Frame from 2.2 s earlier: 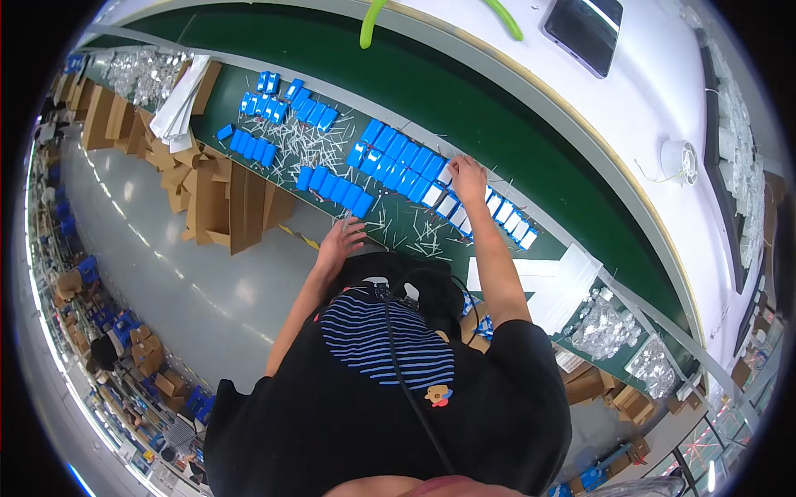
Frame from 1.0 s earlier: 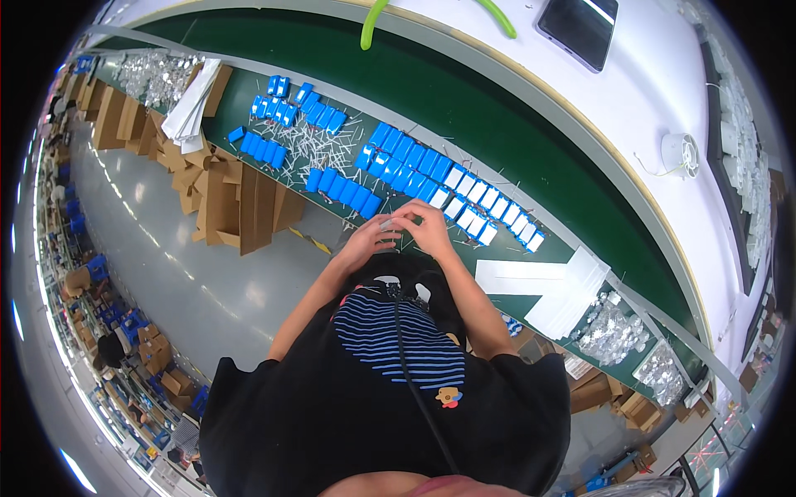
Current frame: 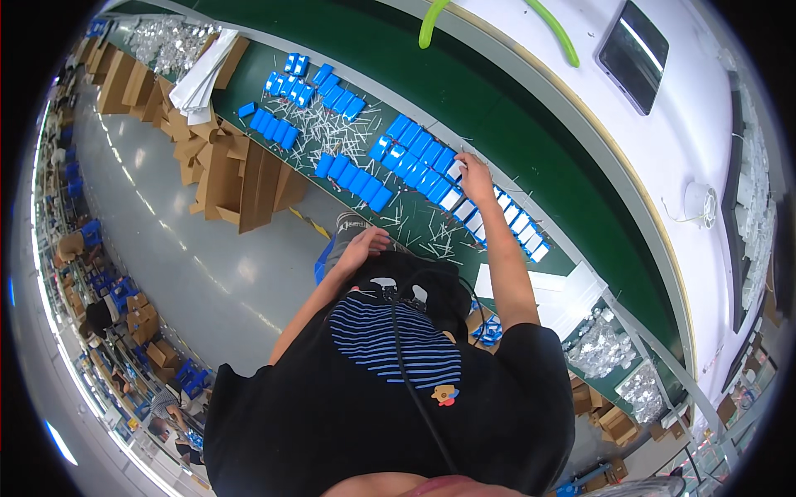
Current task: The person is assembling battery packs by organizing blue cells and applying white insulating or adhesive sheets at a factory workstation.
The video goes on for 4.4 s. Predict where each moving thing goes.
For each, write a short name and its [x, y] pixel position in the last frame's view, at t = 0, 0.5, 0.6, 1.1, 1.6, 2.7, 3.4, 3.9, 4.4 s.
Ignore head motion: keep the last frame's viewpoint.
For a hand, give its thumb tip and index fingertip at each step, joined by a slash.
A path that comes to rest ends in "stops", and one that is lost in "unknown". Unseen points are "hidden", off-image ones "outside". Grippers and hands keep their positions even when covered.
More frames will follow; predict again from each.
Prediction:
long white sticker backing sheet: [537, 288] [537, 288] [537, 288] [537, 288] hidden [506, 296] [501, 270] [497, 307] [466, 268]
left hand: [373, 228]/[387, 236] [381, 233]/[389, 238] [381, 234]/[389, 238] [394, 237]/[398, 233] [397, 220]/[403, 220] [438, 229]/[445, 222] [459, 227]/[470, 213] [454, 221]/[467, 203] [453, 206]/[457, 198]
right hand: [464, 169]/[456, 158] [463, 170]/[456, 162] [463, 172]/[456, 163] [462, 167]/[462, 155] [537, 208]/[540, 205] [529, 267]/[544, 265] [497, 254]/[510, 239] [518, 246]/[534, 228] [484, 228]/[487, 215]

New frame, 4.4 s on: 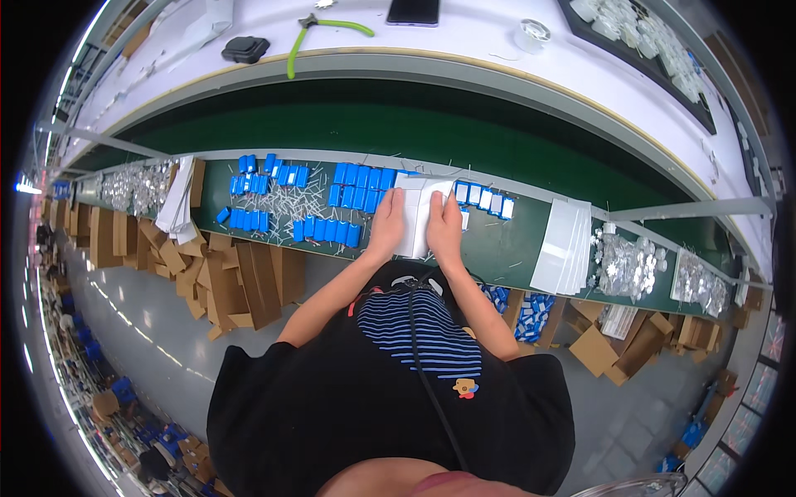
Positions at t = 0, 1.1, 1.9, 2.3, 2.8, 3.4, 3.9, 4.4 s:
long white sticker backing sheet: [418, 217] [419, 200] [372, 218] [397, 204] [396, 201] [403, 192] [422, 193] [463, 182]
left hand: [402, 197]/[406, 193] [394, 203]/[407, 205] [356, 218]/[352, 215] [402, 230]/[403, 212] [399, 224]/[399, 209] [420, 223]/[419, 199] [411, 226]/[412, 206] [388, 210]/[384, 197]
right hand: [434, 199]/[435, 192] [426, 205]/[424, 203] [378, 208]/[383, 209] [404, 198]/[403, 203] [407, 200]/[407, 201] [418, 193]/[418, 195] [430, 188]/[428, 192] [477, 186]/[470, 186]

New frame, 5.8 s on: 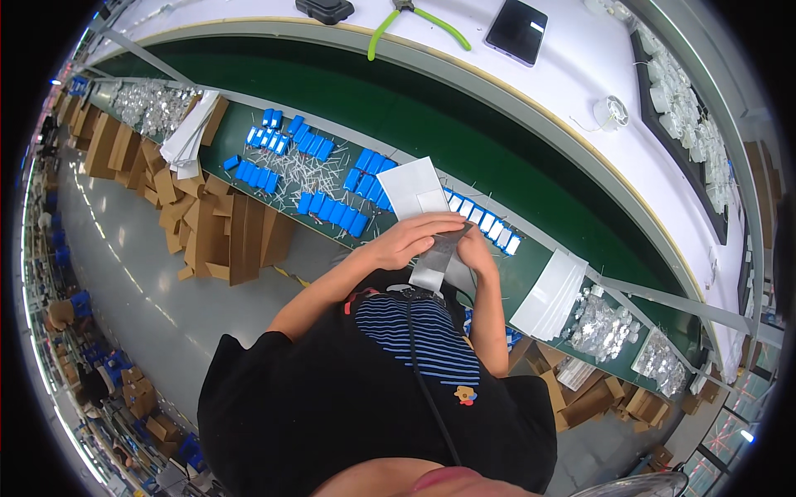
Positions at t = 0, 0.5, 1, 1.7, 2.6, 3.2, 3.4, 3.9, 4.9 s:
long white sticker backing sheet: [420, 205] [497, 270] [495, 281] stops
strip of white adhesive pads: [437, 257] [388, 207] [401, 240] [348, 201] [315, 187] [316, 189] [318, 190] [335, 194] [326, 201]
small white adhesive pad: hidden hidden hidden [409, 203] [421, 220] [421, 218] [421, 216] [419, 213] [416, 206]
left hand: [435, 240]/[462, 230] [380, 222]/[403, 219] [393, 230]/[409, 236] [337, 205]/[345, 204] [302, 182]/[311, 187] [305, 185]/[313, 187] [306, 188]/[314, 190] [324, 189]/[335, 192] [316, 195]/[322, 197]
right hand: [451, 228]/[442, 227] [505, 268]/[513, 263] [396, 217]/[393, 201] [413, 205]/[416, 205] [427, 220]/[430, 221] [425, 218]/[431, 217] [428, 222]/[435, 220] [374, 192]/[382, 183] [375, 230]/[380, 215]

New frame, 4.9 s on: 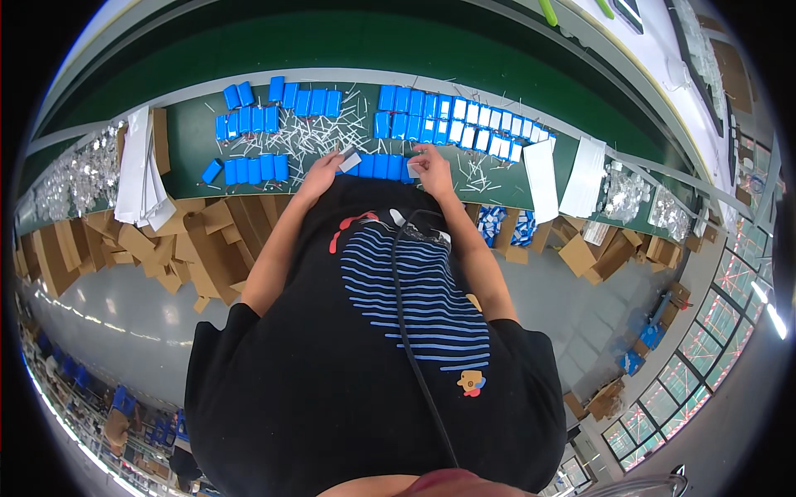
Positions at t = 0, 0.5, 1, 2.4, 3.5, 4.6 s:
left hand: [338, 157]/[339, 156] [334, 161]/[335, 157] [341, 160]/[344, 157] [329, 155]/[331, 163] [340, 152]/[346, 135] [346, 194]/[354, 189]
right hand: [416, 168]/[416, 151] [412, 166]/[415, 150] [413, 158]/[412, 146] [399, 165]/[401, 155] [366, 153]/[365, 149] [374, 159]/[376, 155]

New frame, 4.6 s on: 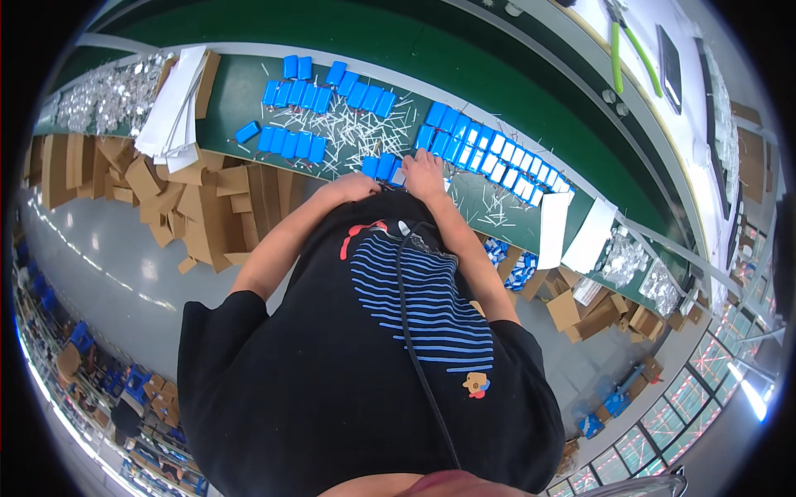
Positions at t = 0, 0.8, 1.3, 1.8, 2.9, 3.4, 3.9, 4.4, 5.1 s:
long white sticker backing sheet: [553, 230] [553, 230] [553, 230] [553, 230] [553, 230] [542, 231] [559, 216] [521, 166] [454, 164]
left hand: [370, 194]/[378, 192] [386, 181]/[389, 174] [390, 184]/[399, 175] [390, 187]/[407, 186] [396, 186]/[411, 179] [371, 182]/[390, 170] [470, 177]/[482, 164] [483, 139]/[495, 123] [459, 95]/[471, 103]
right hand: [406, 168]/[409, 165] [422, 167]/[423, 144] [421, 175]/[419, 151] [417, 176]/[411, 154] [513, 216]/[532, 212] [543, 230]/[556, 230] [554, 229]/[557, 218] [534, 177]/[532, 165] [514, 141]/[495, 144]

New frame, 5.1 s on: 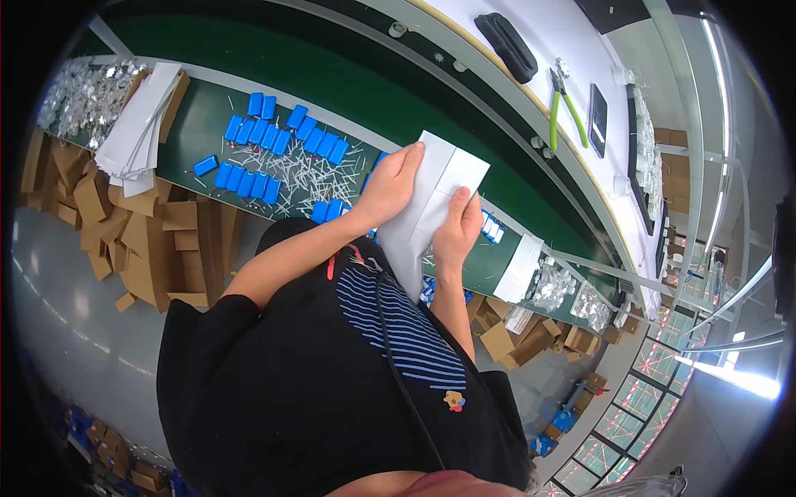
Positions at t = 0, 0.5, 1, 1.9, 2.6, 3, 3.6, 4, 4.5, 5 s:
long white sticker backing sheet: [427, 211] [433, 214] [455, 236] [439, 253] [439, 223] [440, 232] [433, 239] [435, 249] [453, 252] [463, 268]
strip of white adhesive pads: hidden hidden [434, 195] [443, 185] [400, 138] [403, 157] [407, 157] [396, 152] [361, 183] [386, 188]
left hand: [422, 151]/[429, 158] [422, 155]/[419, 115] [431, 222]/[456, 190] [433, 199]/[459, 162] [374, 164]/[409, 137] [376, 167]/[410, 134] [384, 165]/[410, 130] [368, 168]/[400, 150] [351, 183]/[360, 176] [370, 190]/[381, 197]
right hand: [464, 191]/[446, 193] [466, 188]/[459, 195] [485, 201]/[474, 197] [434, 216]/[431, 211] [439, 214]/[439, 215] [440, 209]/[444, 217] [433, 212]/[434, 218] [451, 221]/[449, 226] [468, 244]/[466, 243] [475, 274]/[482, 277]

